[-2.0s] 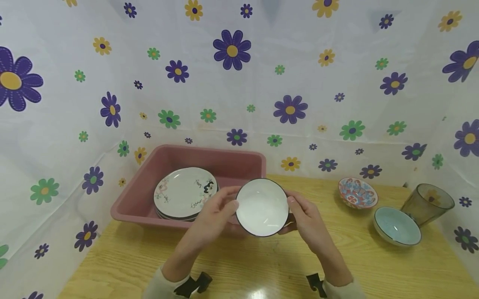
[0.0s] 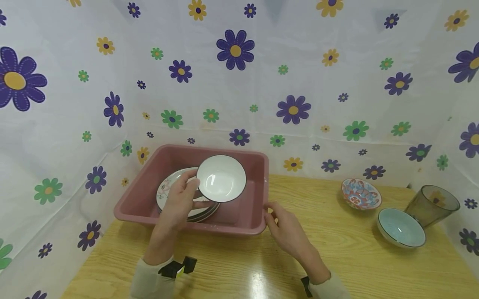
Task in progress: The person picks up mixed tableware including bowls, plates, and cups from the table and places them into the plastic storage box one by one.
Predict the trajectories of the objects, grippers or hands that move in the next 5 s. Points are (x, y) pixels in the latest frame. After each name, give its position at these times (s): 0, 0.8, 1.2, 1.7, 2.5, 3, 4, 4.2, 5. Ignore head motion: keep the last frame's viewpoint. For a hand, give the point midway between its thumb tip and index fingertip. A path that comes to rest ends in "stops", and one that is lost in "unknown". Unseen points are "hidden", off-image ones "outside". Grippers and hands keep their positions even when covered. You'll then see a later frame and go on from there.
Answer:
white bowl with dark rim: (221, 179) (207, 175) (199, 174) (193, 176) (189, 180) (189, 185) stops
left hand: (197, 173) (185, 172) (176, 172) (175, 176) (172, 181) (172, 186) stops

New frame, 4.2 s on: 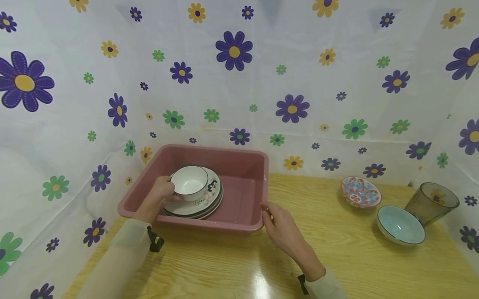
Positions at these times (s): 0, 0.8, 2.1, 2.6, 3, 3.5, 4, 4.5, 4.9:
left hand: (172, 184) (171, 182) (165, 173) (173, 170) (176, 170) (183, 172) (186, 174) (190, 175) (201, 179)
right hand: (252, 204) (251, 204) (252, 205) (252, 204) (252, 204) (260, 200) (278, 191) (305, 181) (325, 180)

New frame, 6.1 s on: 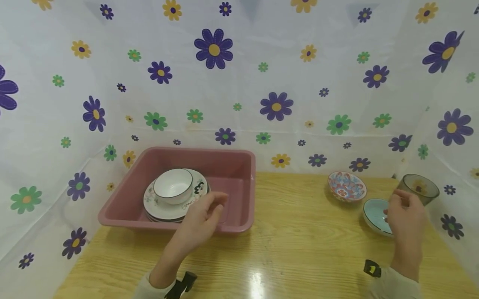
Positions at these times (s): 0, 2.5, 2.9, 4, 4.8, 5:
light blue bowl: (378, 217) hidden hidden (373, 205) (357, 197) (358, 196)
left hand: (218, 199) (239, 213) (241, 214) (239, 208) (236, 206) (236, 205)

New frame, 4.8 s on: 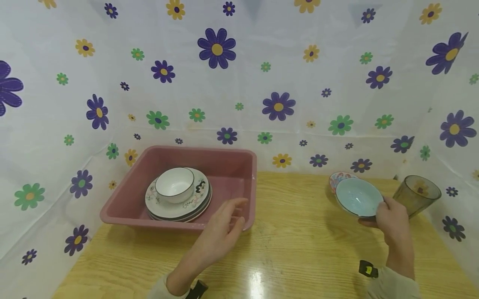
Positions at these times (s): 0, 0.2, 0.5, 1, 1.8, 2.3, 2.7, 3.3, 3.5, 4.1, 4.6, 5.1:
light blue bowl: (359, 198) (359, 196) (358, 194) (355, 192) (337, 191) (310, 196) (298, 201) (287, 208) (285, 208) (280, 210) (275, 212) (273, 212)
left hand: (238, 205) (237, 204) (234, 200) (240, 194) (253, 192) (253, 193) (254, 193) (255, 192) (254, 192) (252, 191) (249, 192) (247, 193)
right hand: (364, 196) (365, 195) (363, 193) (360, 189) (343, 183) (317, 184) (301, 188) (292, 191) (289, 191) (284, 191) (280, 192) (277, 193)

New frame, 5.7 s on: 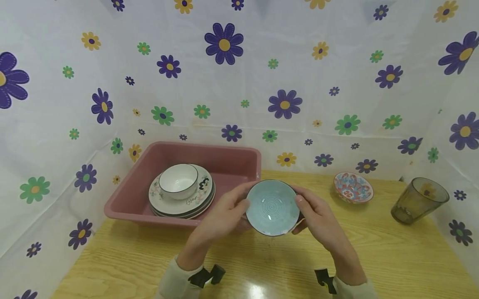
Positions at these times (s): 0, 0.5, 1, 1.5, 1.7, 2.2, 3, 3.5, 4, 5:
light blue bowl: (272, 208) (260, 197) (235, 180) (208, 167) (197, 165) (182, 164) (176, 169) (176, 170) (175, 172) (174, 175)
left hand: (247, 187) (234, 180) (210, 170) (185, 163) (176, 162) (162, 164) (156, 167) (155, 168) stops
right hand: (281, 189) (273, 192) (260, 198) (247, 207) stops

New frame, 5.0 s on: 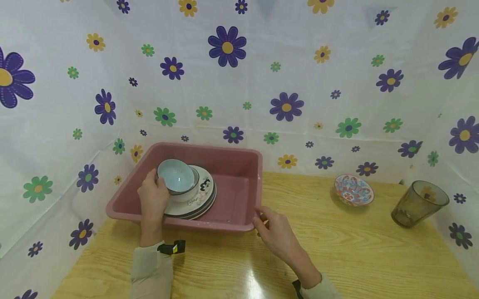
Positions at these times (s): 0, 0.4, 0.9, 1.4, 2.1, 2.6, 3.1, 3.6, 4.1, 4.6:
left hand: (155, 172) (155, 173) (157, 176) (157, 180) (157, 183) (156, 182) (158, 174) (176, 168) (209, 174) (234, 184)
right hand: (245, 209) (245, 209) (245, 209) (245, 209) (245, 208) (245, 208) (245, 208) (267, 198) (305, 187) (339, 183)

